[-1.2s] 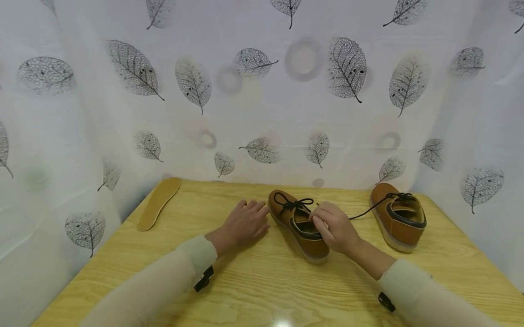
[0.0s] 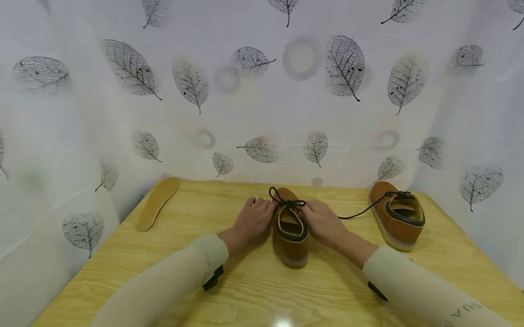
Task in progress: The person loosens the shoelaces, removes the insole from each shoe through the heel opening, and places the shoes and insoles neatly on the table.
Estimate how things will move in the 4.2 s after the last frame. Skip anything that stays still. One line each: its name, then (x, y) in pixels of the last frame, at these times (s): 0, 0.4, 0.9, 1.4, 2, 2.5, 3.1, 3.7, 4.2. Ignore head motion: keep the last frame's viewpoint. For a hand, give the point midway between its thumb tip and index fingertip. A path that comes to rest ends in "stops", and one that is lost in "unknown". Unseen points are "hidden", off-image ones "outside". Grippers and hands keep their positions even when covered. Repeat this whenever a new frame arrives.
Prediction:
left hand: (271, 211) (271, 212) (271, 214) (271, 213) (271, 215) (271, 215) (270, 216) (268, 217) (262, 222)
right hand: (300, 214) (297, 213) (295, 211) (296, 212) (303, 215) (306, 216) (308, 218) stops

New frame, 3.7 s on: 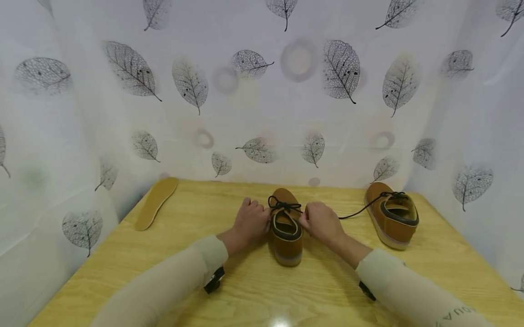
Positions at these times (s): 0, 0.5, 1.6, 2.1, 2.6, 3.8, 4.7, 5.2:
left hand: (266, 217) (260, 221) (260, 221) (259, 220) (258, 220) (254, 220) (250, 221) (250, 221)
right hand: (307, 220) (308, 218) (318, 225) (324, 227) (328, 229) (339, 234) stops

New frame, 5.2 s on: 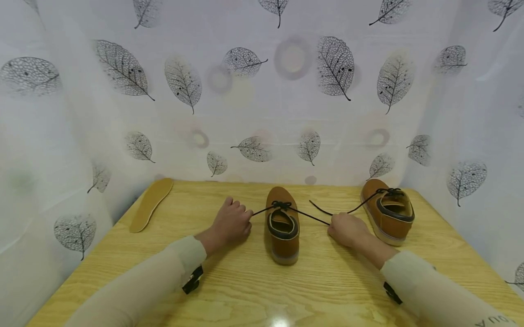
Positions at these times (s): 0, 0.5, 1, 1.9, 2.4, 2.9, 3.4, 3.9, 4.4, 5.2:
left hand: (246, 221) (246, 220) (236, 223) (231, 222) (230, 222) (228, 220) (227, 220) (213, 221) (207, 219) (234, 210)
right hand: (334, 232) (334, 232) (335, 232) (336, 233) (339, 233) (342, 233) (347, 231) (355, 231) (349, 224) (314, 217)

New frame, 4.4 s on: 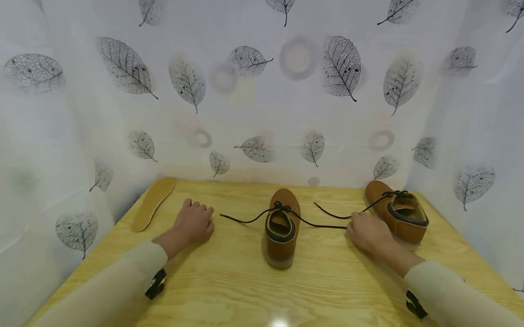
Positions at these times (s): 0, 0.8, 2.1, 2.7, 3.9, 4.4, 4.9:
left hand: (209, 219) (237, 211) (278, 208) (278, 208) (266, 208) (264, 212) (263, 212)
right hand: (353, 227) (318, 219) (286, 211) (287, 214) (293, 211) (299, 213) (302, 218)

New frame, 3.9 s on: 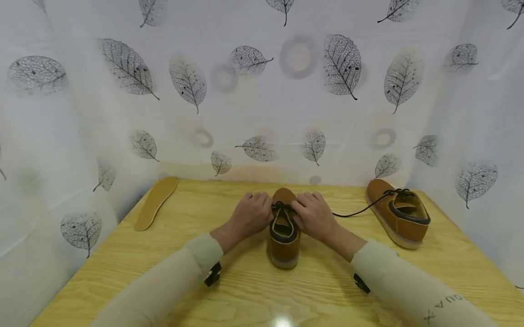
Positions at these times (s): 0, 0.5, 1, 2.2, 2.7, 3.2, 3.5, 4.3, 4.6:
left hand: (267, 207) (265, 211) (264, 211) (247, 224) (232, 225) (215, 227) (203, 228) (167, 230) (154, 233)
right hand: (294, 209) (300, 212) (303, 217) (317, 221) (331, 223) (346, 226) (356, 225) (369, 231) (371, 232)

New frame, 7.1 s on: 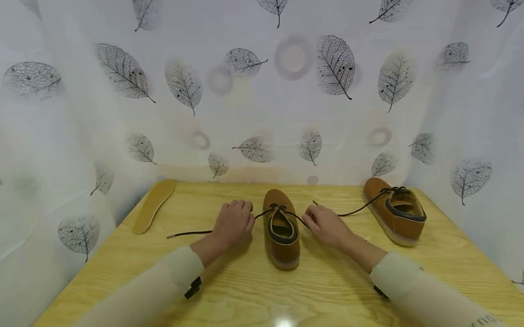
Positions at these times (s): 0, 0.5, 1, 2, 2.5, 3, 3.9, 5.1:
left hand: (250, 216) (253, 219) (274, 215) (271, 217) (269, 217) (269, 212) (277, 219) (275, 212)
right hand: (304, 219) (294, 214) (287, 214) (289, 213) (294, 212) (300, 214) (287, 214) (284, 219)

